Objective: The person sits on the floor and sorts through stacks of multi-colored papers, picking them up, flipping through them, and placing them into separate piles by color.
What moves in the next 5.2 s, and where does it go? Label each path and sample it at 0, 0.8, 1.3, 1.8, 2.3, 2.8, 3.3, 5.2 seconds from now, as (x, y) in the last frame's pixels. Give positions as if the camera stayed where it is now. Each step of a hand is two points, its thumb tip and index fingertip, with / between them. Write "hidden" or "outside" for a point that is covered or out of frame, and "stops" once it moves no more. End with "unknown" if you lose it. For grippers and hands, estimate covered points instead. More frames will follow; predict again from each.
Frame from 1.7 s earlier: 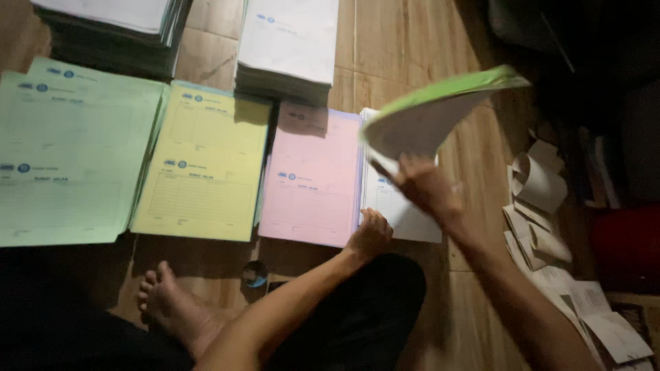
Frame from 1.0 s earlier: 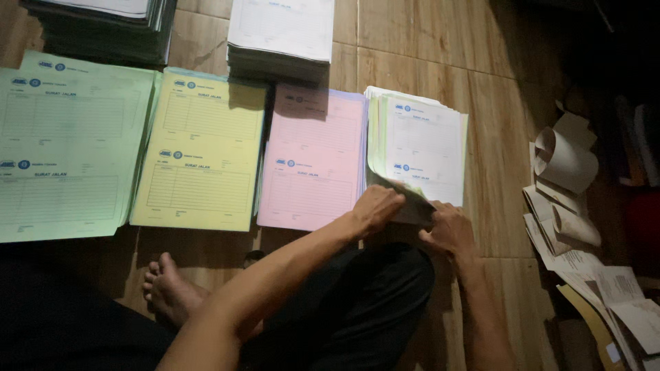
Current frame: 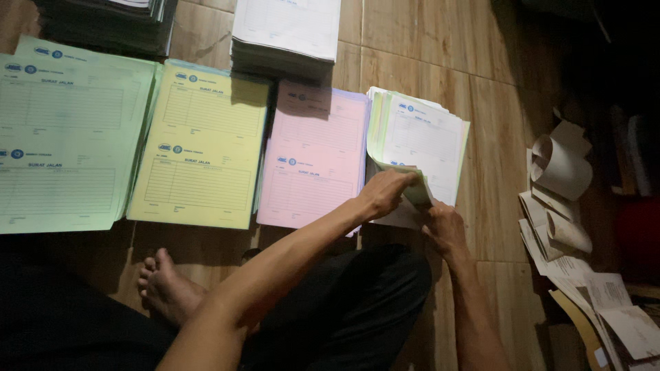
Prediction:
bundle of multi-colored forms: (419, 151) (416, 150) (370, 147) (334, 137) (319, 154) (310, 151) (202, 161) outside
left hand: (406, 199)/(420, 186) (294, 221)/(296, 216) (297, 228)/(296, 233) (288, 228)/(283, 236) (266, 217)/(271, 206) (177, 217)/(173, 218) (182, 226)/(184, 223) (42, 245)/(44, 238)
right hand: (418, 231)/(426, 220) (408, 209)/(414, 204) (349, 196)/(344, 195) (348, 200)/(345, 204) (324, 228)/(333, 224) (330, 197)/(324, 187) (210, 217)/(210, 217) outside/(5, 185)

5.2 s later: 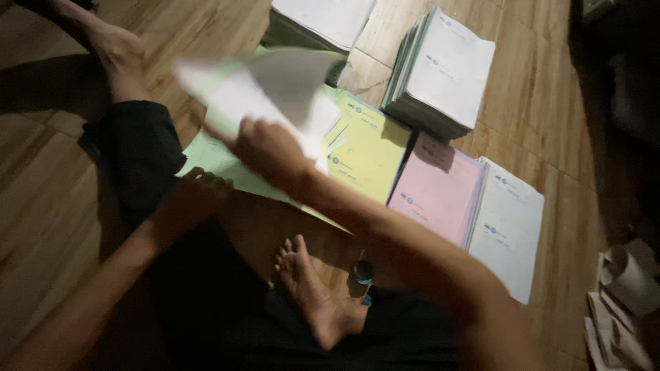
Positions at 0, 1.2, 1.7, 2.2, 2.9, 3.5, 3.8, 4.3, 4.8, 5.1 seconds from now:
bundle of multi-colored forms: (270, 101) (425, 120) (597, 182) (526, 210) (512, 214) (453, 203) (445, 186) (442, 191) (476, 194) (552, 155)
left hand: (221, 201)/(223, 196) (387, 268)/(388, 265) (494, 283)/(487, 274) (496, 278)/(495, 278) (426, 269)/(438, 253) (393, 251)/(389, 256) (394, 253)/(386, 258) (407, 232)/(408, 229) (314, 208)/(313, 210) (341, 220)/(341, 212)
right hand: (256, 147)/(257, 153) (473, 140)/(487, 148) (565, 221)/(573, 231) (529, 267)/(532, 273) (502, 268)/(507, 266) (424, 241)/(412, 225) (437, 240)/(438, 243) (428, 256)/(431, 258) (506, 221)/(500, 214) (604, 174)/(582, 166)

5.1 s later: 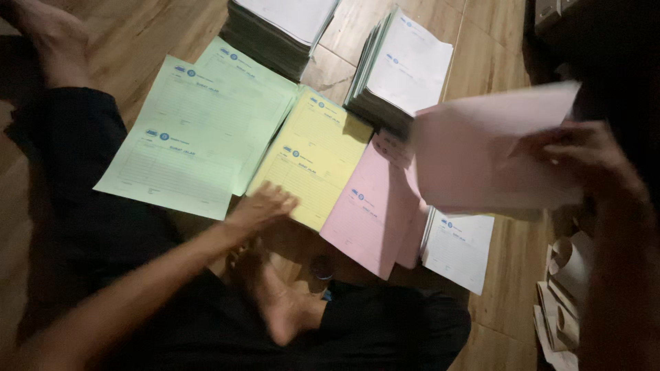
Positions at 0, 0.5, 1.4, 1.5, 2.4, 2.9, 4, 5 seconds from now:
bundle of multi-colored forms: (495, 149) (471, 141) (319, 151) (321, 153) (323, 147) (319, 154) (329, 148) (347, 101)
green form sheet: (177, 139) (177, 139) (177, 139) (177, 139) (177, 139) (177, 139) (177, 139) (191, 130)
left hand: (300, 214)/(300, 206) (359, 207)/(364, 207) (267, 220)/(261, 234) (270, 216)/(262, 229) (287, 190)/(288, 187) (208, 214)/(203, 203) (295, 195)/(297, 194) (167, 194)/(163, 198)
right hand: (538, 168)/(521, 161) (528, 134)/(525, 118) (312, 213)/(313, 214) (318, 210)/(320, 207) (312, 203)/(315, 209) (308, 208)/(318, 205) (311, 214)/(317, 209) (370, 95)/(369, 97)

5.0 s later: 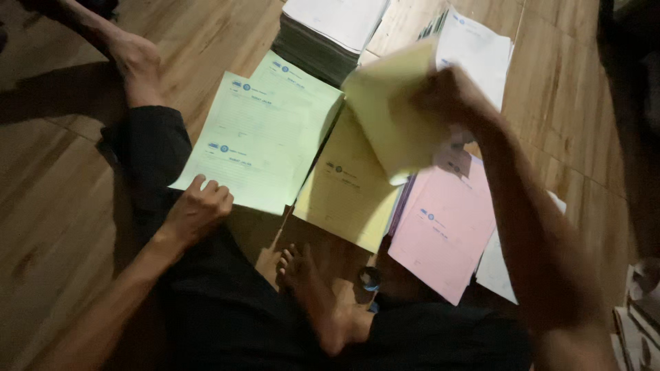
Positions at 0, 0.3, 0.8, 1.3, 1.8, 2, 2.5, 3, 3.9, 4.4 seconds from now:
bundle of multi-colored forms: (402, 111) (302, 63) (260, 133) (312, 118) (638, 205) (649, 182) (548, 225) (554, 232) (625, 207) (456, 201)
green form sheet: (245, 142) (242, 162) (231, 193) hidden hidden hidden hidden hidden hidden hidden
left hand: (226, 204)/(222, 209) (230, 211)/(229, 213) (218, 210)/(215, 217) (324, 224)/(326, 212) (517, 305)/(516, 298) (507, 294)/(503, 285) (507, 299)/(501, 307) (526, 277)/(530, 276) (422, 264)/(420, 270) (414, 272)/(414, 279)
right hand: (428, 104)/(427, 106) (282, 116)/(279, 126) (261, 195)/(259, 192) (325, 151)/(336, 152) outside (605, 227)/(607, 232) (538, 290)/(521, 281) (543, 300)/(544, 300) (626, 212)/(631, 194) (454, 262)/(454, 264)

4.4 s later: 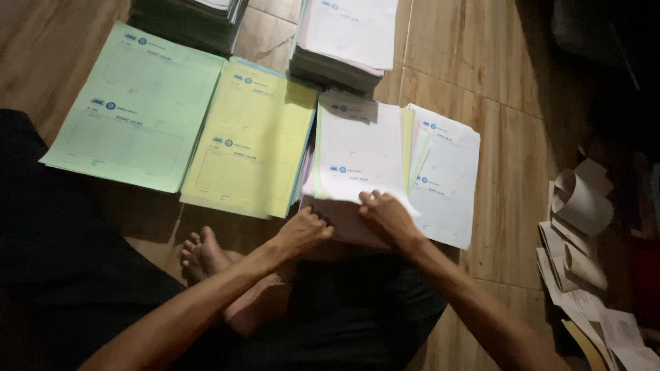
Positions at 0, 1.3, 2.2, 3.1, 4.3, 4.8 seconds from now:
bundle of multi-colored forms: (361, 153) (356, 157) (406, 146) (456, 27) (254, 117) (282, 78)
yellow form sheet: (251, 139) (173, 125) (188, 113) (237, 142) hidden hidden
left hand: (326, 232)/(326, 239) (152, 198)/(154, 209) (189, 181)/(193, 200) (251, 198)/(254, 197) (133, 198)/(137, 169) (124, 188)/(128, 185)
right hand: (369, 214)/(369, 216) (358, 224)/(371, 222) (429, 165)/(431, 170) (457, 55)/(481, 28) (273, 178)/(277, 173) (307, 86)/(310, 70)

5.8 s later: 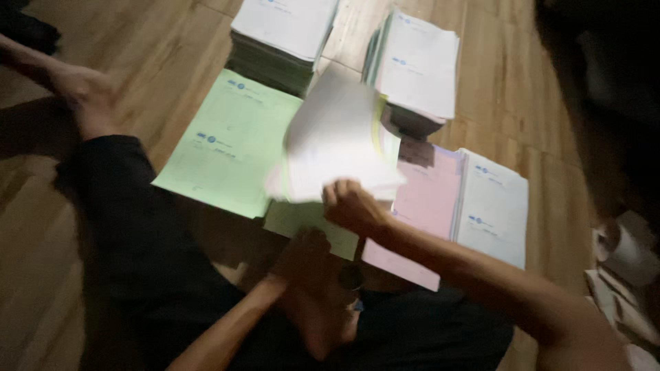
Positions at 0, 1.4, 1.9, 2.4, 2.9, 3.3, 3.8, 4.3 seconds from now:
bundle of multi-colored forms: (335, 144) (334, 181) (364, 147) (372, 212) (369, 206) (407, 183) (400, 172) (392, 185)
left hand: (128, 123)/(134, 120) (313, 243)/(310, 246) (298, 209)/(271, 194) (327, 207)/(323, 199) (336, 190)/(334, 190) (354, 202)/(339, 185) (362, 168)/(343, 174) (333, 159)/(323, 164)
right hand: (333, 197)/(338, 204) (331, 247)/(333, 247) (399, 181)/(403, 185) (420, 232)/(442, 208) (419, 212)/(416, 212) (455, 223)/(463, 213) (443, 212)/(445, 192) (451, 212)/(451, 205)

